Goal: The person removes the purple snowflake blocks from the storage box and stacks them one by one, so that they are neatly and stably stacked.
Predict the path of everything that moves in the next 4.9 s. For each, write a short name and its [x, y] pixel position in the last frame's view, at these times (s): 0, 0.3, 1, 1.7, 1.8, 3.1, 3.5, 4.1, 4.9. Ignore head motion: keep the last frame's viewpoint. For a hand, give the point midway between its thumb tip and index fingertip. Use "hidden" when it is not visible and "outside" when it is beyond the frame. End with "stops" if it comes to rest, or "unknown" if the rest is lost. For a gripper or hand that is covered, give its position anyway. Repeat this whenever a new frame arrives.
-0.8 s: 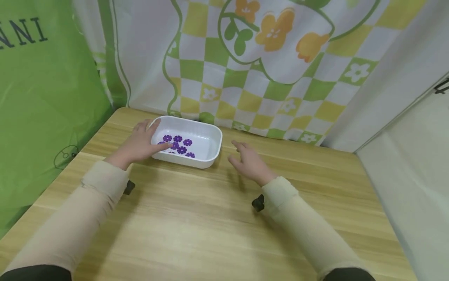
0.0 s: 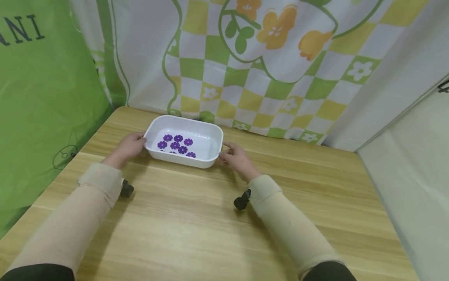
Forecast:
white plastic storage box: [184, 141] [189, 146] [208, 159] [222, 170] [223, 170] stops
purple snowflake block: [191, 155] [196, 160] [215, 174] [229, 187] stops
purple snowflake block: [188, 142] [193, 146] [210, 158] [223, 170] stops
purple snowflake block: [173, 152] [178, 158] [195, 172] [209, 186] stops
purple snowflake block: [182, 150] [187, 154] [205, 168] [219, 180] stops
left hand: [151, 136] [157, 143] [176, 152] [197, 159] [198, 160] [201, 163] stops
right hand: [224, 148] [231, 152] [251, 165] [266, 178] [266, 178] [266, 178] [266, 176] [269, 171] [232, 171]

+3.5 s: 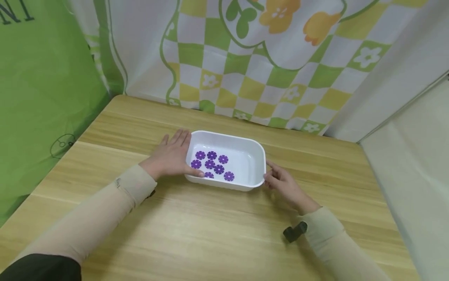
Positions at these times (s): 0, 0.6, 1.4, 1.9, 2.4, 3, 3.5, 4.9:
purple snowflake block: [229, 176] [229, 176] [229, 176] [229, 176] [228, 178] [226, 178] [227, 177] [239, 149]
right hand: [267, 167] [270, 161] [232, 161] [231, 172] [231, 176] [230, 178] [231, 180] [246, 149]

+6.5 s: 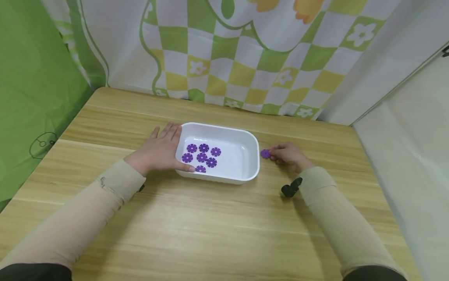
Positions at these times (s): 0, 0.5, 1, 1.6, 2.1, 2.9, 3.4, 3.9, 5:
purple snowflake block: [215, 151] [215, 151] [215, 151] [215, 151] [215, 151] [215, 151] [215, 151] [213, 153] [217, 135]
right hand: [271, 152] [270, 153] [267, 139] [231, 135] [222, 144] [222, 151] [221, 153] [219, 154] [225, 133]

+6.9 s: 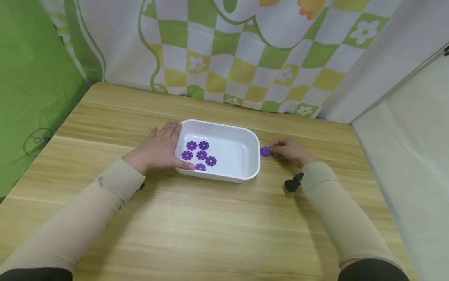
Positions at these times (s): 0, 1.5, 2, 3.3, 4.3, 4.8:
purple snowflake block: [201, 167] [201, 167] [201, 167] [204, 163] [224, 133] [241, 126]
right hand: [272, 149] [229, 144] [204, 161] [208, 158] [232, 131] [249, 126]

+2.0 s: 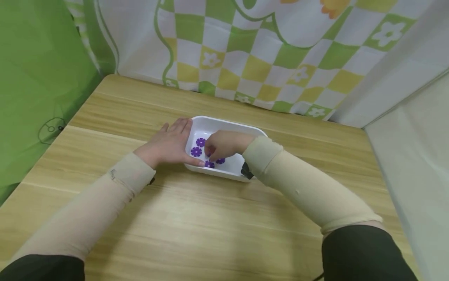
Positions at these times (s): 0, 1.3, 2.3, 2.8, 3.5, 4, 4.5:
purple snowflake block: [209, 164] [213, 161] [235, 132] [252, 126] [278, 127] [275, 147] [274, 151]
right hand: [213, 158] [217, 156] [243, 130] [260, 125] [284, 129] [281, 146] [281, 151]

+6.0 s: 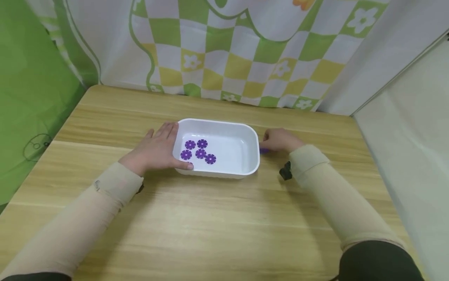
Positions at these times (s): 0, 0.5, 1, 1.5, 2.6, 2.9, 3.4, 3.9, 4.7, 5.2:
purple snowflake block: [210, 158] [210, 158] [210, 158] [210, 158] [210, 158] [210, 158] [208, 160] [209, 148] [230, 132] [252, 121]
right hand: [264, 145] [262, 146] [263, 137] [253, 124] [214, 155] [212, 156] [213, 160] [217, 146] [238, 130] [261, 122]

